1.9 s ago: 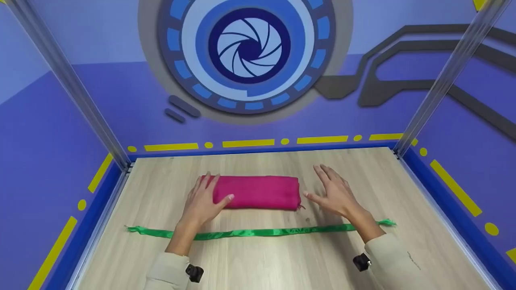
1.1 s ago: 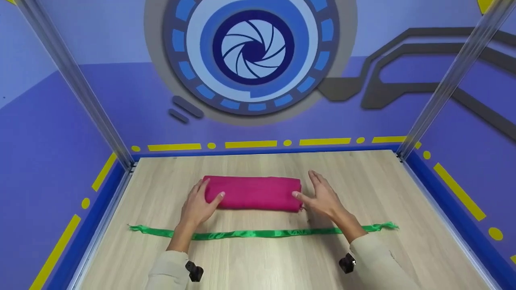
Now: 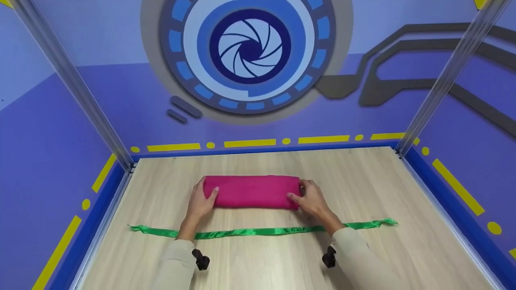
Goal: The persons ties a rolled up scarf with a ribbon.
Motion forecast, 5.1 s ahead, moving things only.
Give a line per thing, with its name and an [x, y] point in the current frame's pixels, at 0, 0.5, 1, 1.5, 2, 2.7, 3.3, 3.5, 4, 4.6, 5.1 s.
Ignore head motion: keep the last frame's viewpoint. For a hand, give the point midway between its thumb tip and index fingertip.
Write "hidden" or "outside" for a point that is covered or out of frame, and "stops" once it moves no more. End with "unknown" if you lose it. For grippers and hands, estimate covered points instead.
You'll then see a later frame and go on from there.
right hand: [297, 189] [296, 196] [296, 198] [295, 198] [296, 198] [296, 198] [297, 196] [296, 196] [296, 197] [300, 191] [308, 184]

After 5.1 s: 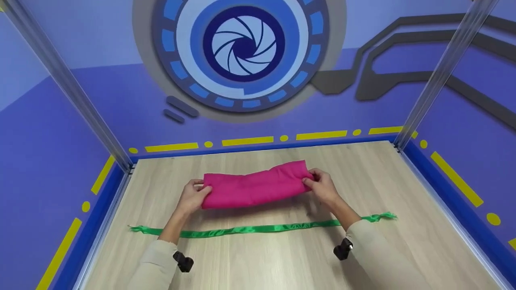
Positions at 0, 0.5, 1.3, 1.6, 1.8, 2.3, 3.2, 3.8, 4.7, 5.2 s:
rolled pink scarf: [256, 188] [265, 189] [269, 193] [271, 195] [273, 195] [277, 197] [283, 206] [284, 210] [285, 216] [284, 220]
left hand: [212, 187] [223, 191] [230, 203] [235, 209] [238, 211] [245, 220] [254, 237] [255, 241] [256, 247] [258, 251]
right hand: [306, 180] [314, 176] [317, 172] [319, 170] [320, 169] [321, 168] [320, 169] [320, 172] [319, 178] [317, 182]

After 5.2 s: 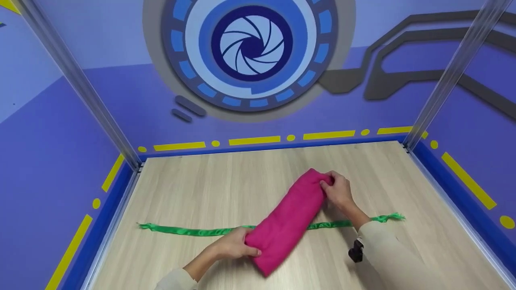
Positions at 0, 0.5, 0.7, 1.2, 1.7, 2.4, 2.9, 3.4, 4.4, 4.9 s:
left hand: [265, 250] [263, 245] [261, 240] [260, 241] [261, 241] [261, 243] [264, 242] [268, 244] [276, 255] [279, 260]
right hand: [324, 182] [329, 186] [333, 188] [340, 194] [337, 199] [329, 197] [327, 193] [325, 184] [317, 174] [313, 173]

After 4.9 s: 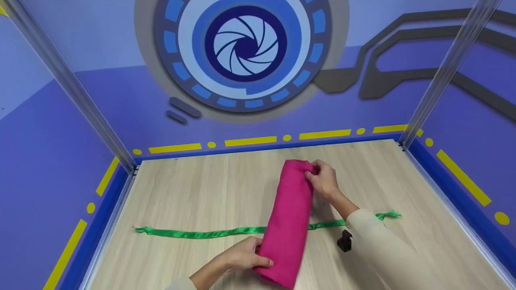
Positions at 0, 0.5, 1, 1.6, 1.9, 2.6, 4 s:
left hand: [276, 261] [282, 268] [286, 271] [289, 271] [289, 272] [285, 261] [291, 257]
right hand: [309, 173] [306, 173] [301, 172] [298, 175] [297, 177] [302, 180] [297, 182]

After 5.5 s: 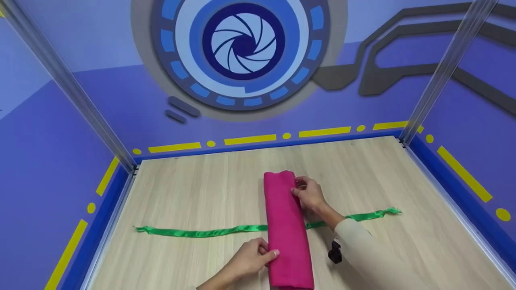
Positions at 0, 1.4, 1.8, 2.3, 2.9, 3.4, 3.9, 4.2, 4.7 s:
left hand: [278, 254] [258, 219] [257, 215] [254, 217] [251, 227] [249, 235] [249, 235] [251, 232] [250, 231]
right hand: [296, 187] [312, 186] [315, 193] [319, 200] [322, 213] [326, 221] [329, 224] stops

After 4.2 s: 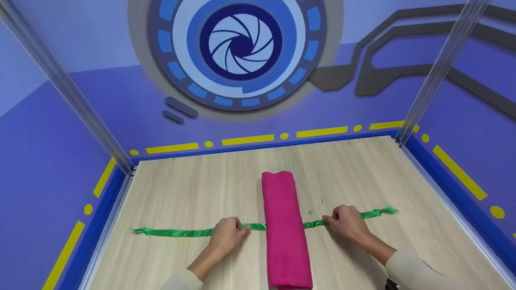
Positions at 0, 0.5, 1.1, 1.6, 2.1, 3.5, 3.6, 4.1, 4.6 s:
green satin ribbon: [262, 227] [262, 227] [261, 227] [262, 227] [261, 227] [263, 216] [263, 216] [264, 214] [270, 210]
left hand: [249, 232] [249, 231] [247, 229] [244, 229] [247, 226] [261, 201] [262, 201] [268, 200] [279, 198]
right hand: [330, 224] [331, 224] [332, 223] [332, 223] [328, 220] [308, 202] [308, 202] [302, 203] [296, 197]

